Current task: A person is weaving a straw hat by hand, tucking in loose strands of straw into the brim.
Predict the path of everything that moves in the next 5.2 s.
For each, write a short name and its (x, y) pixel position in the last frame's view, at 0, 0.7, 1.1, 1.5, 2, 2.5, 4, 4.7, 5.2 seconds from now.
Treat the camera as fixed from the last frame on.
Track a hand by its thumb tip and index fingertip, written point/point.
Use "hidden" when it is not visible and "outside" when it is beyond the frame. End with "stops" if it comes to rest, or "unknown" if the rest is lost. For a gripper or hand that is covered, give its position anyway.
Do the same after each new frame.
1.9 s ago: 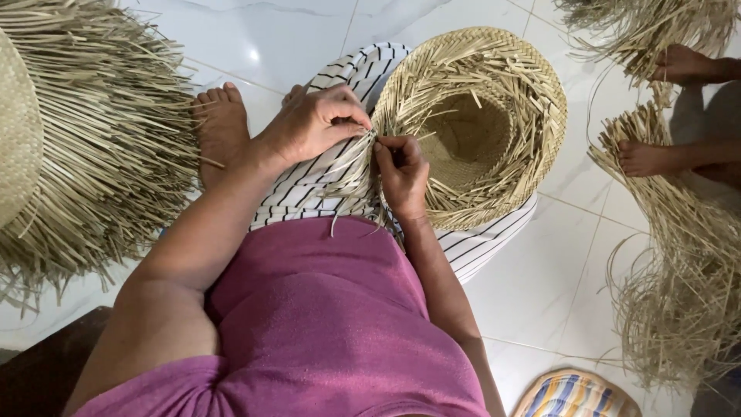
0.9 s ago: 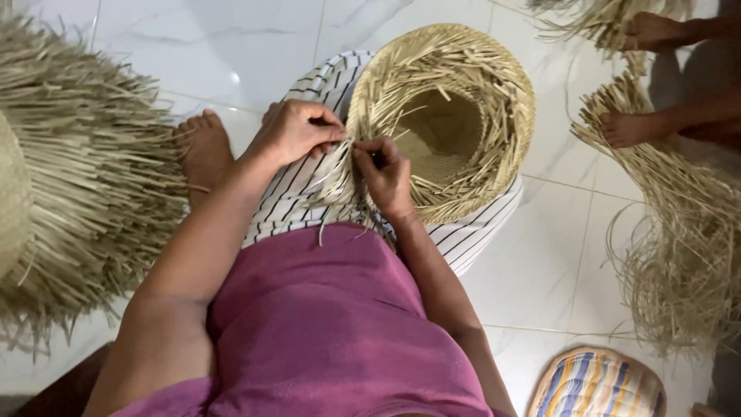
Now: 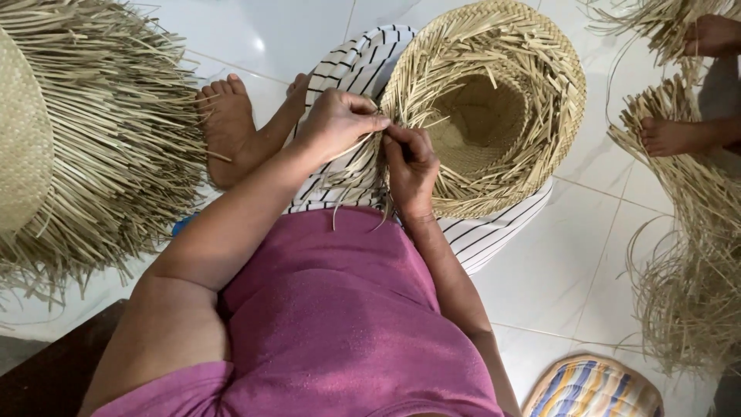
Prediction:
left hand: (389, 123)/(380, 125) (384, 109)/(380, 111) (384, 108)/(380, 107) (370, 103)/(368, 113) (387, 109)/(383, 108) (385, 104)/(376, 111) (372, 130)/(389, 121) (388, 127)/(382, 125) (393, 128)/(385, 124)
right hand: (388, 141)/(390, 130) (395, 160)/(387, 130) (404, 179)/(393, 148) (405, 179)/(394, 149) (403, 180)/(391, 149) stops

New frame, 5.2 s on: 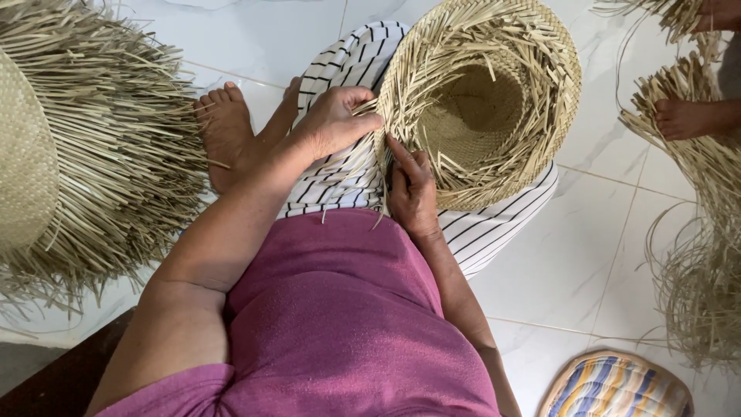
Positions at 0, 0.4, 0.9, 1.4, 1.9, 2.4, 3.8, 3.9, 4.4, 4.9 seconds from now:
left hand: (384, 123)/(377, 120) (380, 125)/(377, 118) (378, 124)/(380, 117) (378, 124)/(380, 117) (378, 109)/(381, 111) (383, 108)/(382, 117) (373, 115)/(382, 123) (375, 113)/(382, 119) (376, 121)/(380, 132) (355, 142)/(346, 158)
right hand: (399, 169)/(388, 140) (400, 169)/(389, 141) (434, 169)/(449, 146) (435, 159)/(447, 135) (397, 143)/(393, 127) (400, 149)/(393, 128) (394, 143)/(393, 133) (394, 140)/(395, 129) (393, 143)/(393, 138) (382, 140)/(385, 138)

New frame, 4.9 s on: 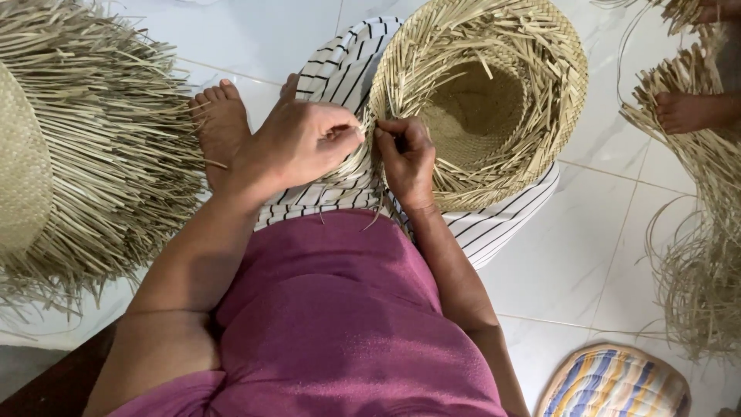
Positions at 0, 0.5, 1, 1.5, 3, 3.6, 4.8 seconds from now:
left hand: (351, 138)/(342, 154) (343, 113)/(358, 104) (369, 122)/(372, 118) (356, 107)/(355, 102) (372, 116)/(360, 102) (352, 109)/(351, 98) (380, 100)/(371, 105)
right hand: (379, 135)/(382, 132) (376, 130)/(378, 130) (377, 131)/(379, 130) (377, 131)/(379, 129) (374, 138)/(375, 135) (373, 137)/(372, 123) (381, 136)/(377, 110)

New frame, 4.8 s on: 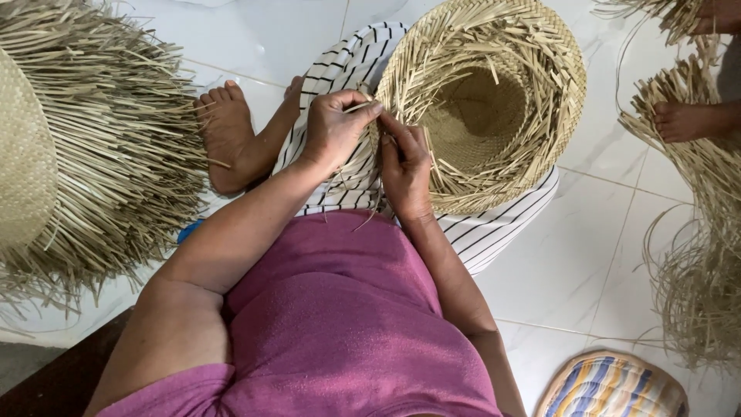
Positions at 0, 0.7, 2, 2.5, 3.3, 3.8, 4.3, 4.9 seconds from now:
left hand: (386, 106)/(377, 111) (384, 101)/(379, 100) (368, 103)/(373, 102) (383, 102)/(376, 104) (374, 105)/(377, 100) (371, 116)/(374, 109) (373, 119)/(376, 112) (384, 114)/(369, 123)
right hand: (386, 141)/(383, 116) (399, 173)/(391, 147) (400, 180)/(392, 152) stops

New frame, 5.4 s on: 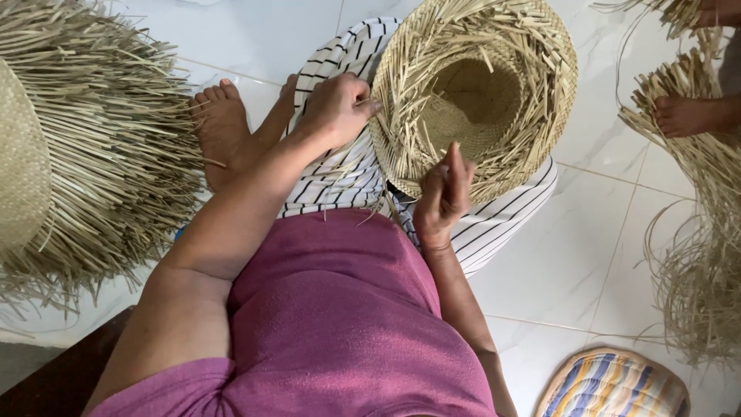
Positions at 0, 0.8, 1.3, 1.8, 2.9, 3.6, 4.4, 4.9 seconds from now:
left hand: (377, 106)/(360, 114) (371, 99)/(371, 113) (372, 96)/(368, 116) (369, 101)/(366, 119) (366, 111)/(370, 111) (367, 114)/(370, 120) (362, 115)/(369, 115) (349, 127)/(348, 131)
right hand: (437, 169)/(454, 146) (391, 147)/(386, 128) (392, 145)/(388, 126) (391, 145)/(386, 123) (387, 139)/(383, 125) (388, 138)/(383, 127) (384, 136)/(382, 129) (377, 133)/(378, 133)

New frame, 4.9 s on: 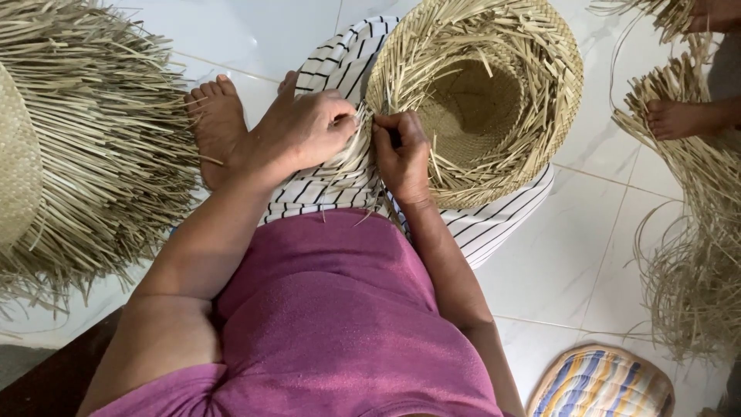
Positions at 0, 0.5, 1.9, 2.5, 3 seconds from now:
left hand: (350, 121)/(347, 126) (357, 153)/(352, 177) (366, 117)/(371, 110) (363, 103)/(358, 102) (371, 109)/(365, 105)

